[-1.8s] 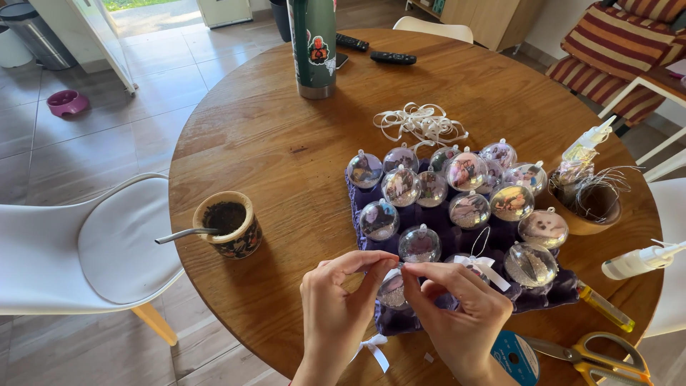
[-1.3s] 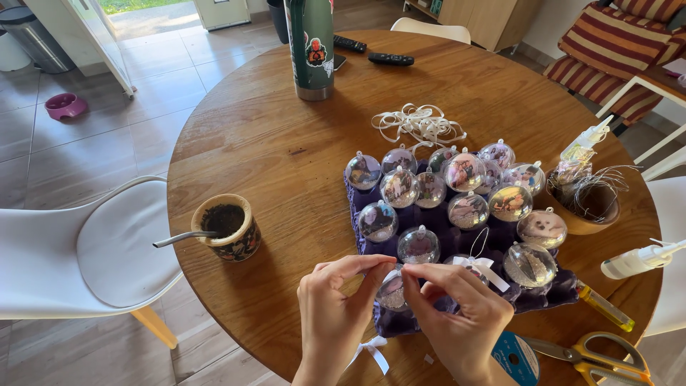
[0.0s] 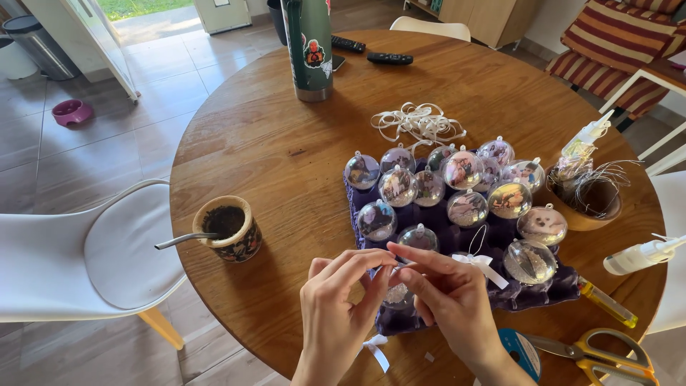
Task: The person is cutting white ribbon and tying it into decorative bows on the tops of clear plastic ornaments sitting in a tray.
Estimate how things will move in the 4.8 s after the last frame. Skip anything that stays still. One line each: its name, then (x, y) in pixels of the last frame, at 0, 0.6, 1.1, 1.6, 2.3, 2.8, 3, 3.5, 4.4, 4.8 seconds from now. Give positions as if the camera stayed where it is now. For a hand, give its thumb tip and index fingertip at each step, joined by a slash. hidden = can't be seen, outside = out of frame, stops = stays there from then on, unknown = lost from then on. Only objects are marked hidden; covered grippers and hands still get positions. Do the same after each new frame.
short white ribbon piece: (399, 265) (386, 275) (396, 269) (395, 277) (386, 272) (387, 275) (389, 279) (388, 280) (382, 271) (382, 271)
left hand: (390, 265)/(395, 265) (374, 273)/(371, 258) (393, 269)/(395, 271) (393, 280)/(394, 283) (388, 278)/(388, 283) (388, 278)/(391, 279) (398, 296)/(395, 281) (380, 277)/(385, 283) (375, 253)/(377, 261) (373, 251)/(372, 263)
right hand: (405, 271)/(394, 244) (401, 273)/(396, 269) (400, 277)/(398, 271) (399, 278)/(401, 274) (395, 280)/(392, 272) (395, 282)/(394, 278) (401, 277)/(395, 278) (394, 281)/(393, 279) (386, 278)/(386, 267) (388, 276)/(388, 270)

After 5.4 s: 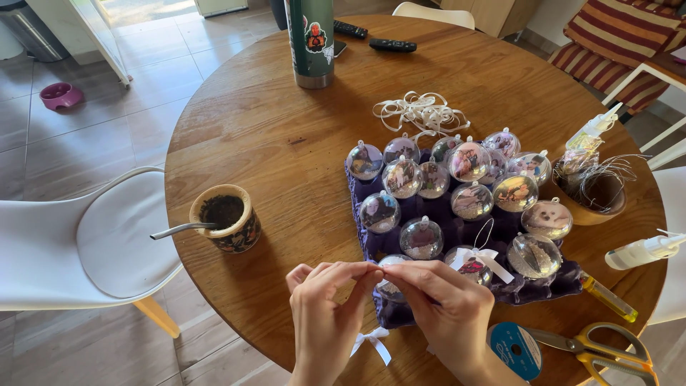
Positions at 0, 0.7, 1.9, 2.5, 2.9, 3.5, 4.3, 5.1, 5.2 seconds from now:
short white ribbon piece: (382, 270) (387, 273) (387, 276) (383, 276) (387, 272) (395, 261) (392, 268) (387, 271) (387, 271)
left hand: (381, 272)/(380, 276) (384, 269)/(384, 267) (378, 287)/(382, 283) (383, 266)/(379, 269) (387, 254)/(385, 256) (392, 252)/(393, 261) (389, 264)/(391, 268) (396, 261)/(397, 267) (397, 264)/(398, 267)

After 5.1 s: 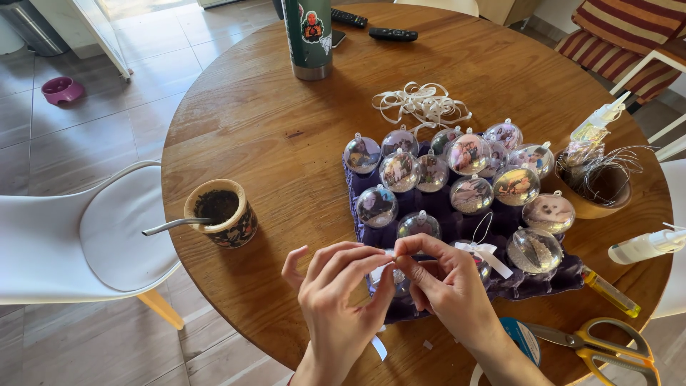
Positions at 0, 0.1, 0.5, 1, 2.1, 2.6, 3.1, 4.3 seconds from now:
short white ribbon piece: (382, 268) (381, 268) (389, 254) (388, 253) (387, 260) (383, 269) stops
left hand: (390, 258)/(391, 264) (391, 261)/(392, 265) (389, 254)/(388, 259) (384, 259)/(385, 267) (383, 251)/(382, 260) (392, 267)/(390, 246) (384, 258)/(382, 262) (374, 250)/(375, 269)

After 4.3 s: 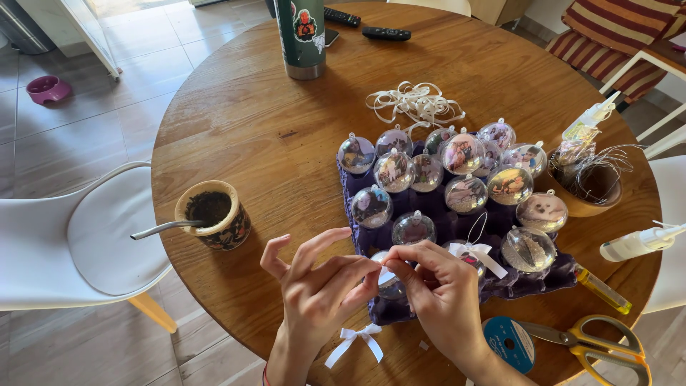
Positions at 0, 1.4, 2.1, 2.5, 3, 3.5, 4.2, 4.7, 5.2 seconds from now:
left hand: (370, 254)/(372, 274) (387, 262)/(386, 263) (391, 268)/(392, 274) (393, 271)/(392, 277) (392, 270)/(390, 271) (387, 267)/(386, 267) (387, 267)/(387, 274) (389, 268)/(388, 269) (391, 274)/(394, 271)
right hand: (390, 262)/(384, 263) (401, 262)/(399, 259) (402, 260)/(395, 264) (404, 260)/(395, 263) (399, 262)/(393, 258) (397, 263)/(393, 260) (405, 261)/(398, 262) (397, 269)/(396, 263) (400, 279)/(401, 276)

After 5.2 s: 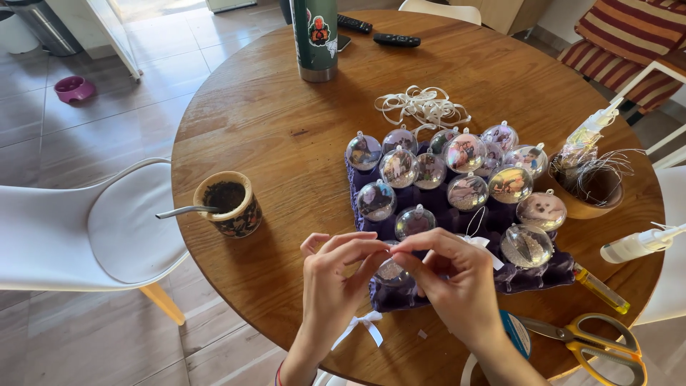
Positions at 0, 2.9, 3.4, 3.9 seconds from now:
short white ribbon piece: (390, 250) (400, 270) (386, 265) (380, 263)
yellow-handled scissors: (577, 340) hidden hidden (502, 326)
blue ribbon spool: (512, 337) hidden (527, 340) hidden
left hand: (389, 253)/(391, 251) (399, 290)/(384, 282) (391, 291)/(372, 274) (373, 273)/(366, 285)

